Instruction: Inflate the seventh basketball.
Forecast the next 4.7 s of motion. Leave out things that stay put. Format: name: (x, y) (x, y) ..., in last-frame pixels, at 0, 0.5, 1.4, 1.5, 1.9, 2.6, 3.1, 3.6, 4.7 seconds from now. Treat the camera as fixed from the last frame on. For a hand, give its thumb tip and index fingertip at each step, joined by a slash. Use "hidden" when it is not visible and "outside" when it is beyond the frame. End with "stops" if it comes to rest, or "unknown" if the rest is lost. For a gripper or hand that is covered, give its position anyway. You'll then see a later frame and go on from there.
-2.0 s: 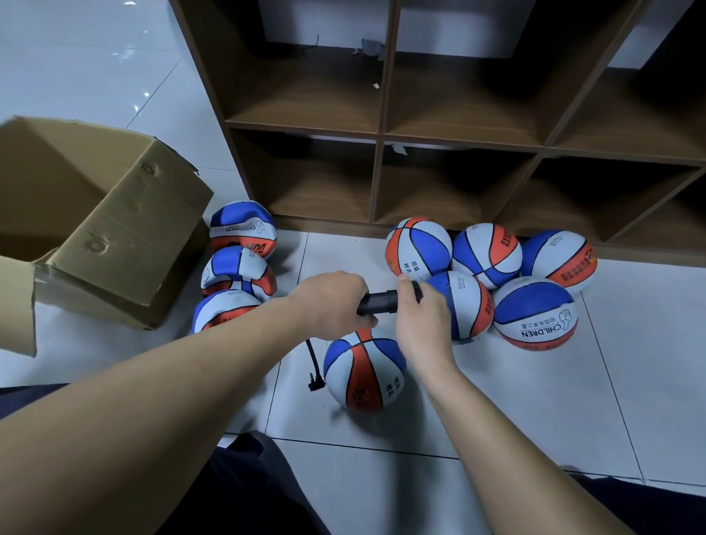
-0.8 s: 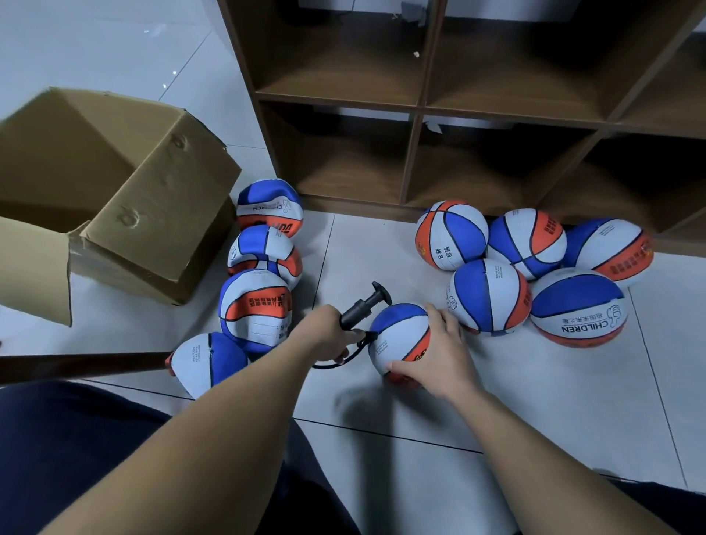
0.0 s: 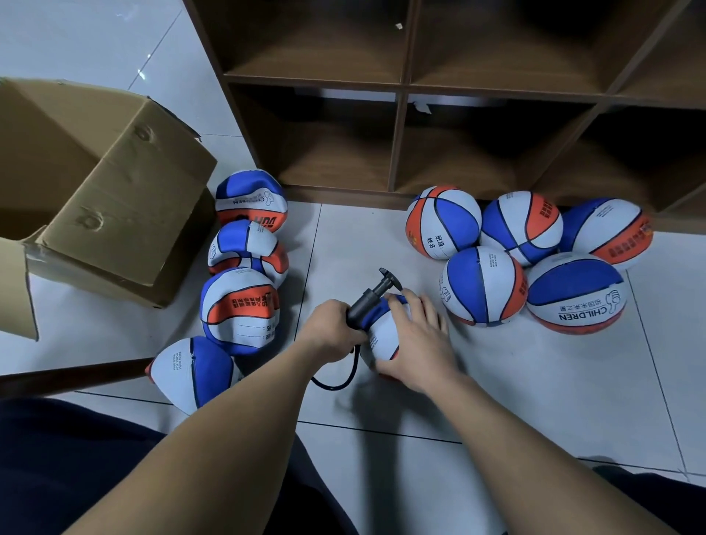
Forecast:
black hand pump with hose: (362, 307) (364, 312) (240, 193) (242, 196) (239, 202) (151, 244) (129, 277) (201, 230) (404, 251)
blue, white and orange basketball: (397, 333) (394, 344) (352, 237) (349, 225) (356, 215) (338, 228) stops
blue, white and orange basketball: (193, 374) (193, 374) (193, 374) (193, 374) (193, 374) (193, 374) (184, 394) (232, 369) (411, 346)
left hand: (359, 338)/(351, 335) (351, 344)/(349, 340) (234, 236)/(220, 230) (236, 234)/(227, 227) (232, 237)/(227, 229) (132, 297)/(123, 282) (108, 333)/(109, 312) (188, 269)/(176, 268) (400, 288)/(390, 279)
right hand: (367, 362)/(389, 297) (367, 364)/(389, 302) (336, 268)/(355, 198) (332, 254)/(350, 189) (342, 229)/(357, 181) (176, 355)/(194, 327) (153, 418)/(201, 361) (221, 375)/(237, 342) (393, 329)/(417, 296)

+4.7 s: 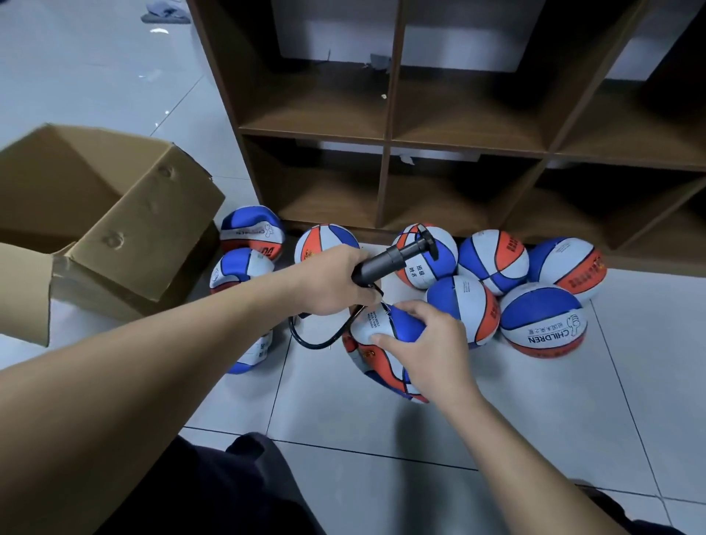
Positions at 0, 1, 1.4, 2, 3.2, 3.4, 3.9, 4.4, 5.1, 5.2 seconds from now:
black hand pump with hose: (381, 265) (380, 278) (386, 290) (392, 293) (394, 290) (402, 286) (400, 310) (392, 307) (410, 322) (410, 322)
blue, white and orange basketball: (388, 350) (382, 356) (390, 359) (391, 347) (395, 364) stops
left hand: (378, 296)/(369, 287) (371, 305)/(368, 300) (371, 313)/(359, 308) (377, 320)/(371, 314) (374, 307)/(375, 309) (379, 300)/(380, 302) (376, 317)/(371, 315) (382, 313)/(365, 309) (398, 326)/(377, 321) (399, 326)/(379, 321)
right hand: (372, 335)/(395, 308) (367, 333)/(389, 309) (375, 335)/(398, 343) (383, 337)/(395, 332) (400, 338)/(406, 329) (444, 294)/(433, 303) (449, 289)/(458, 313) (493, 310)/(502, 318) (444, 303)/(444, 326) (445, 302)/(446, 326)

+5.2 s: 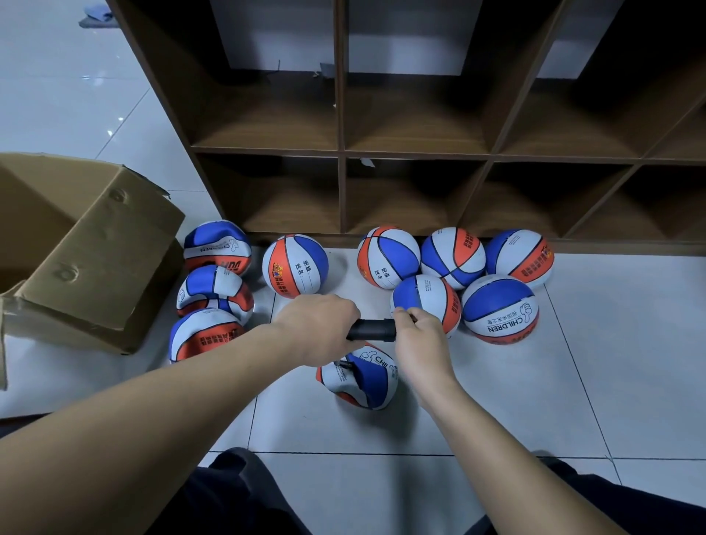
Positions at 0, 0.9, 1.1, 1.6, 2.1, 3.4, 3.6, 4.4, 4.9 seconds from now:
black hand pump with hose: (371, 330) (355, 323) (358, 325) (368, 328) (358, 330) (350, 324) (348, 327) (367, 331) (367, 328)
left hand: (362, 335)/(342, 332) (343, 330)/(326, 328) (344, 330)/(327, 329) (359, 336)/(340, 332) (345, 339)/(324, 337) (338, 337)/(316, 334) (337, 338)/(316, 335) (355, 338)/(337, 339) (355, 339)/(336, 339)
right hand: (402, 308)/(403, 332) (436, 306)/(437, 328) (420, 309)/(423, 332) (400, 307)/(401, 330) (450, 326)/(464, 335) (446, 313)/(454, 323) (447, 319)/(455, 328) (401, 313)/(403, 335) (414, 313)/(424, 329)

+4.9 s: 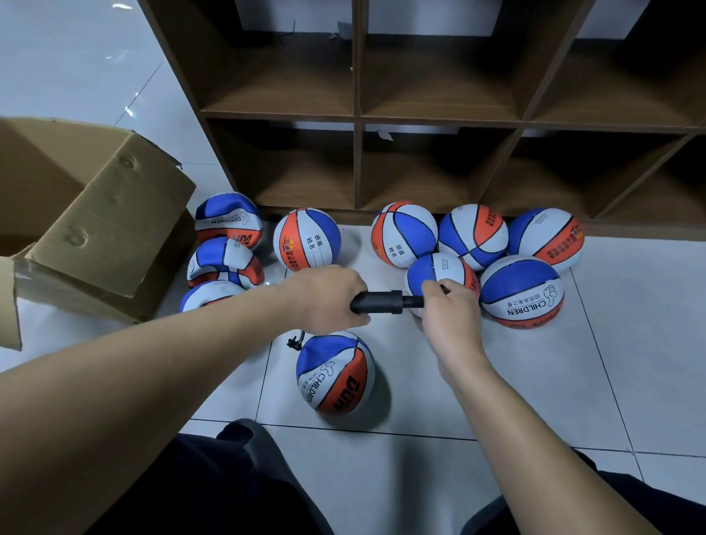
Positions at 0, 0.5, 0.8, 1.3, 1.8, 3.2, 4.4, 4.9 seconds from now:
black hand pump with hose: (378, 302) (368, 300) (372, 300) (384, 303) (364, 297) (380, 307) (371, 304) (378, 309)
left hand: (365, 314)/(345, 312) (354, 309)/(334, 308) (359, 310)/(339, 308) (374, 315)/(353, 311) (351, 310)/(332, 308) (368, 319)/(349, 317) (356, 311)/(338, 309) (367, 320)/(348, 317)
right hand: (429, 288)/(439, 305) (472, 283)/(471, 303) (448, 288)/(456, 305) (421, 282)/(421, 304) (469, 281)/(475, 297) (416, 289)/(420, 309) (441, 293)/(448, 307) (413, 294)/(416, 311)

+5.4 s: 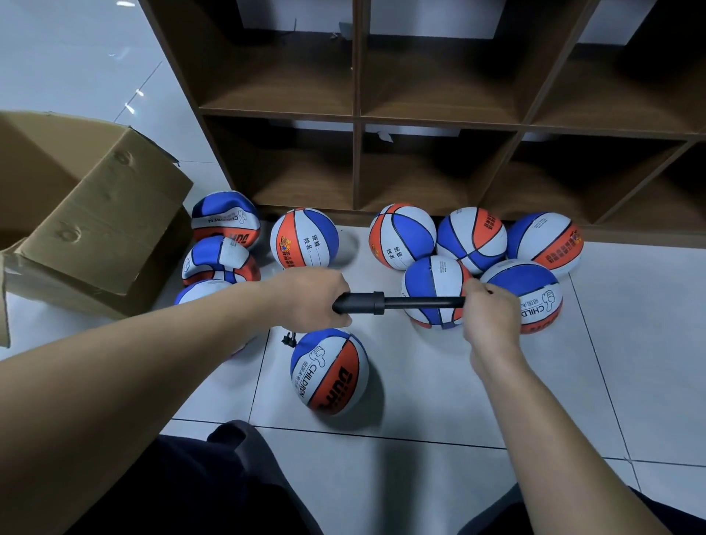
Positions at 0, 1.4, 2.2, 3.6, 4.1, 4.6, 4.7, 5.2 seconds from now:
left hand: (348, 317)/(327, 312) (360, 318)/(340, 315) (340, 312)/(324, 310) (342, 312)/(325, 309) (344, 309)/(328, 309) (355, 314)/(341, 314) (357, 314)/(342, 313) (337, 312)/(321, 310)
right hand: (467, 289)/(479, 304) (405, 291)/(412, 310) (449, 300)/(448, 315) (463, 296)/(472, 310) (429, 299)/(432, 314) (405, 293)/(407, 313) (405, 292)/(409, 311) (455, 305)/(463, 315)

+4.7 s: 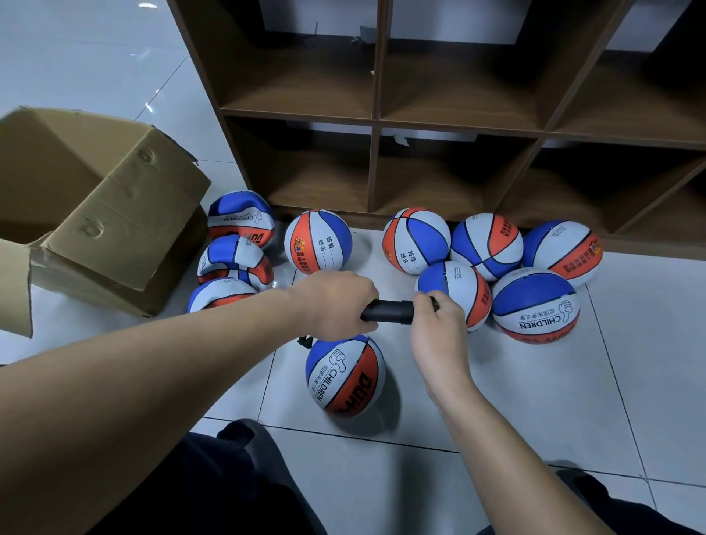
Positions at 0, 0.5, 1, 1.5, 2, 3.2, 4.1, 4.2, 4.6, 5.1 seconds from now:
black hand pump with hose: (387, 311) (370, 310) (378, 312) (385, 309) (373, 295) (388, 310) (377, 306) (378, 307) (383, 313) (386, 309)
left hand: (371, 318)/(356, 316) (351, 316)/(335, 313) (361, 315)/(347, 314) (373, 312)/(355, 311) (357, 304)/(339, 302) (374, 316)/(357, 314) (362, 309)/(344, 308) (364, 310)/(346, 309) (368, 315)/(352, 314) (370, 315)/(352, 313)
right hand: (421, 298)/(425, 317) (471, 312)/(480, 323) (448, 308)/(445, 326) (424, 294)/(422, 316) (486, 286)/(490, 302) (423, 299)/(430, 318) (460, 300)/(466, 318) (452, 300)/(459, 318) (423, 300)/(430, 322) (429, 298)/(438, 317)

